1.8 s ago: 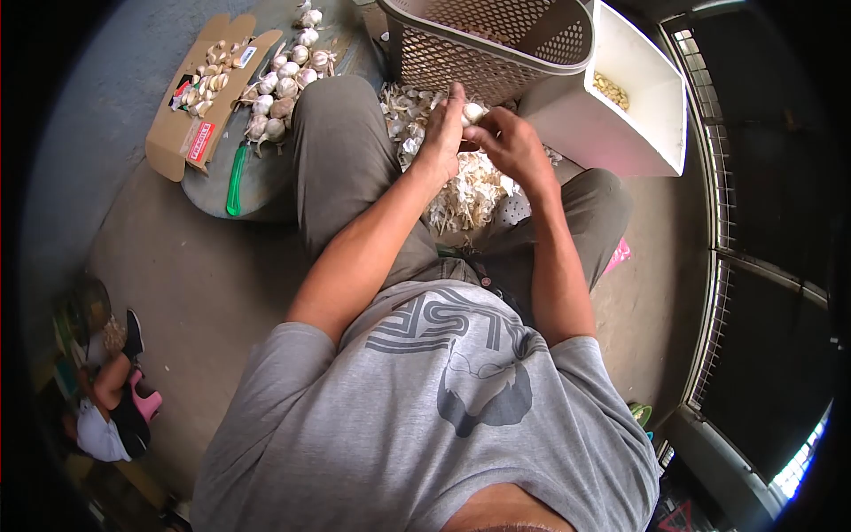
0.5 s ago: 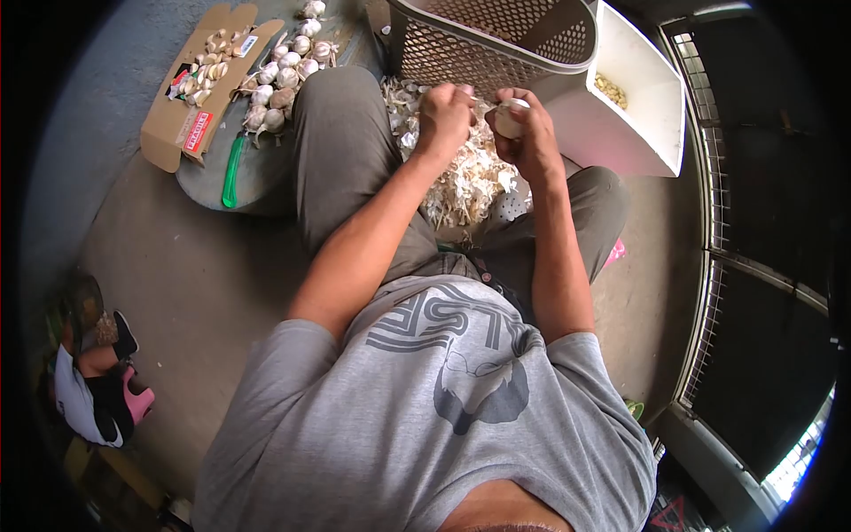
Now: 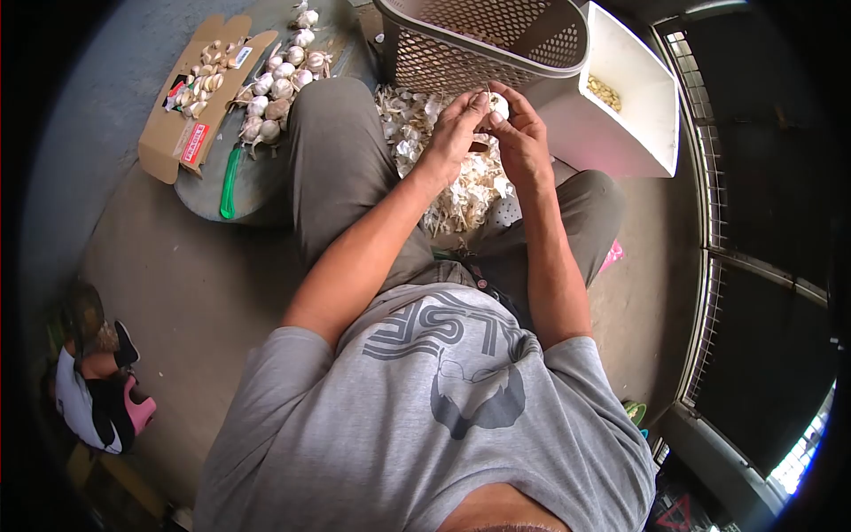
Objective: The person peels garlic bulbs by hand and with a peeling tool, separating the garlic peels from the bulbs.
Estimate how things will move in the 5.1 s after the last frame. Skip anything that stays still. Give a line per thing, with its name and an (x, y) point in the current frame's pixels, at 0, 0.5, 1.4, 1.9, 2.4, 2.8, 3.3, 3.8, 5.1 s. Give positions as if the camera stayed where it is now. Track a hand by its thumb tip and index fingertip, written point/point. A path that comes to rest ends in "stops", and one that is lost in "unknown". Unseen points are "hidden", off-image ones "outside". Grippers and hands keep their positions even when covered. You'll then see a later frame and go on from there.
white garlic bulb: (495, 109) (482, 113) (461, 122) (475, 120) (510, 117) (484, 109) stops
left hand: (483, 98)/(493, 96) (471, 99)/(482, 109) (451, 95)/(457, 108) (460, 98)/(467, 111) (481, 109)/(482, 114) (471, 92)/(486, 113) (461, 88)/(477, 114) (479, 90)/(481, 111) (469, 84)/(470, 115)
right hand: (492, 113)/(494, 85) (487, 103)/(483, 109) (474, 111)/(473, 105) (493, 107)/(481, 109) (528, 97)/(503, 102) (493, 103)/(487, 96) (499, 103)/(489, 108) (493, 107)/(488, 116) (502, 98)/(492, 97)

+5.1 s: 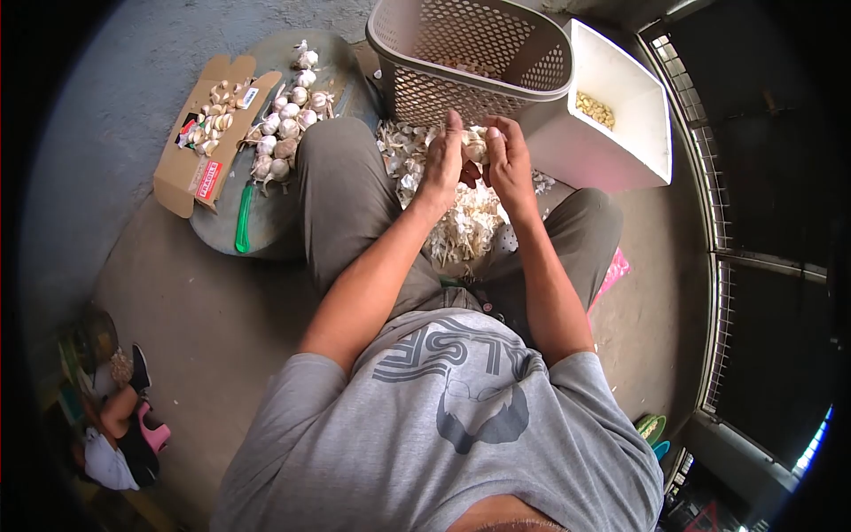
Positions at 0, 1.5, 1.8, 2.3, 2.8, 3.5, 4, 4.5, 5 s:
white garlic bulb: (475, 145) hidden (472, 150) (476, 146) (487, 143) (504, 139) (489, 144) (474, 150) (474, 172)
left hand: (460, 118)/(464, 146) (471, 127)/(473, 142) (458, 126)/(468, 142) (459, 130)/(473, 144) (471, 131)/(478, 141) (463, 142)/(472, 146) (466, 128)/(475, 145) (467, 127)/(473, 137) (478, 131)/(486, 142)
right hand: (492, 128)/(484, 127) (487, 132)/(478, 138) (489, 131)/(476, 133) (494, 130)/(484, 131) (485, 133)/(489, 131) (520, 125)/(502, 128) (481, 135)/(484, 140) (488, 144)/(475, 139) (489, 135)/(485, 130)

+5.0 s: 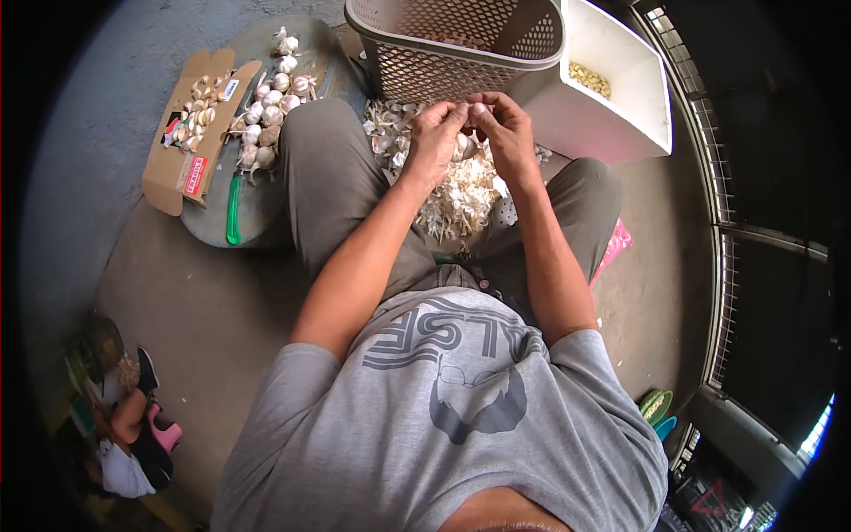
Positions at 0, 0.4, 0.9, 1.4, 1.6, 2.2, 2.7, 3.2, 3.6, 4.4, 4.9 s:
garlic clove: hidden hidden (462, 117) (478, 114) (480, 117) (482, 113) (479, 111) (455, 111) (445, 110) (459, 119) (470, 118)
left hand: (464, 102)/(474, 112) (456, 103)/(468, 109) (478, 111)/(472, 116) (472, 111)/(480, 122) (476, 111)/(483, 121) (473, 109)/(477, 109) (471, 110)/(474, 111) (468, 110)/(466, 108) (462, 113)/(460, 108) (480, 129)/(469, 109) (479, 118)/(479, 119)
right hand: (476, 105)/(472, 101) (467, 106)/(467, 116) (479, 104)/(475, 112) (492, 106)/(490, 113) (509, 105)/(498, 101) (485, 113)/(480, 101) (486, 116)/(487, 108) (474, 108)/(475, 121) (482, 99)/(475, 101) (470, 111)/(471, 117) (479, 108)/(485, 115)

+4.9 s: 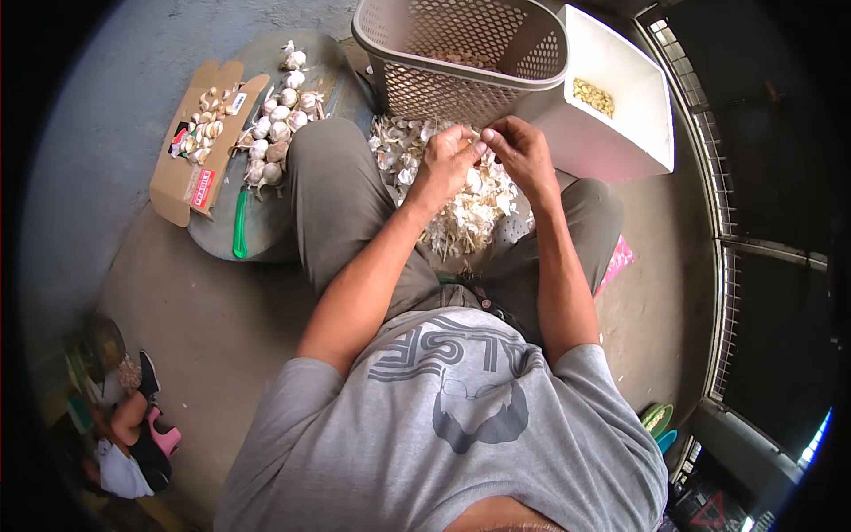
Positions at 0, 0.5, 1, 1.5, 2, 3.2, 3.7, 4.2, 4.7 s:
garlic clove: (475, 141) (479, 143) (484, 136) (487, 140) (488, 28) hidden hidden hidden hidden
garlic clove: hidden hidden hidden hidden hidden (492, 143) (480, 139) (487, 142) (475, 140)
left hand: (484, 141)/(484, 142) (487, 146)/(487, 148) (488, 139)/(487, 138) (490, 148)/(485, 147) (481, 156)/(478, 125) (488, 146)/(487, 147) (475, 141)/(475, 141) (477, 136)/(480, 141) (466, 139)/(462, 141)
right hand: (484, 132)/(490, 138) (491, 122)/(492, 144) (482, 142)/(481, 131) (496, 129)/(497, 138) (488, 124)/(488, 113) (500, 135)/(501, 142) (492, 129)/(493, 135) (494, 130)/(485, 136) (478, 141)/(478, 141)

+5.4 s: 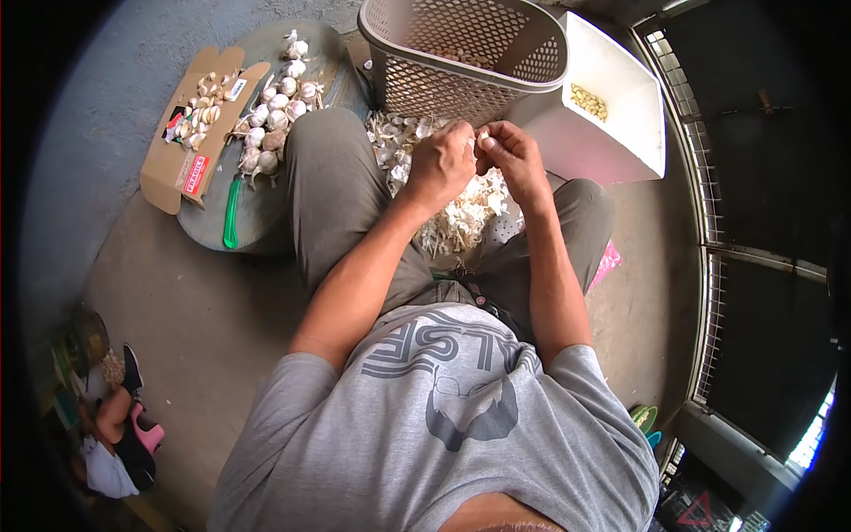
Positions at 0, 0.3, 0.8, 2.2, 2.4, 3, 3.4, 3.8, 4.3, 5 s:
white garlic bulb: hidden hidden (464, 170) (457, 146) (454, 144) (448, 150) (465, 160) (465, 164) (471, 165) (478, 166)
garlic clove: (483, 138) (482, 137) (473, 48) hidden hidden hidden hidden hidden hidden hidden
left hand: (474, 137)/(469, 138) (482, 147)/(475, 146) (460, 110)/(480, 118) (444, 111)/(464, 127) (433, 113)/(454, 129) (439, 108)/(463, 127) (477, 134)/(481, 136) (477, 136)/(483, 138) (478, 141)/(483, 146) (487, 147)/(487, 158)
right hand: (483, 137)/(479, 137) (488, 133)/(482, 131) (493, 111)/(487, 89) (464, 126)/(466, 137) (461, 129)/(465, 136) (470, 142)/(463, 133) (491, 134)/(477, 127) (486, 134)/(481, 119) (490, 133)/(493, 127) (500, 130)/(499, 122)

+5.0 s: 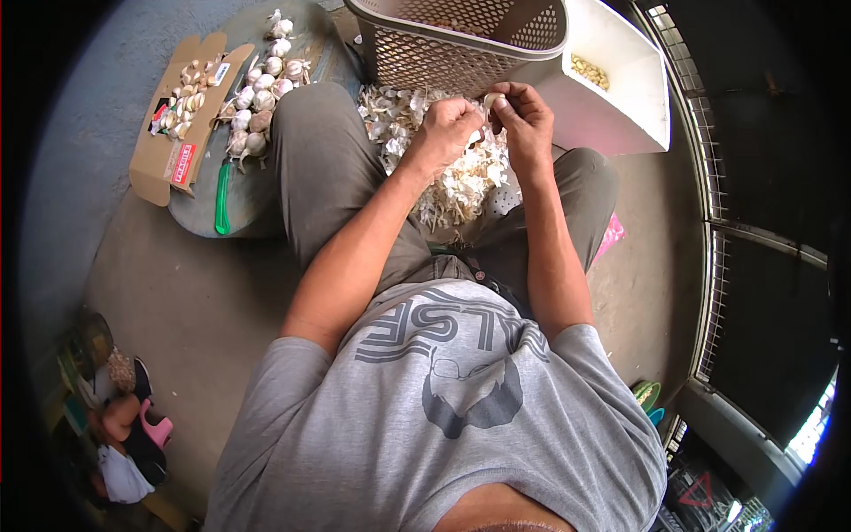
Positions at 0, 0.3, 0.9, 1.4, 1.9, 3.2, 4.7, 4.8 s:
garlic clove: (495, 101) (497, 100) (480, 107) (479, 114) (487, 110) (479, 111) (477, 107) (470, 103)
left hand: (483, 115)/(484, 127) (481, 119)/(475, 124) (471, 107)/(469, 112) (476, 110)/(472, 114) (468, 116)/(459, 118) (473, 107)/(474, 118) stops
right hand: (497, 98)/(496, 89) (502, 98)/(497, 87) (481, 112)/(477, 100) (478, 120)/(477, 108) (487, 111)/(479, 105) (481, 104)/(476, 103) (489, 92)/(465, 98) (477, 98)/(459, 98)

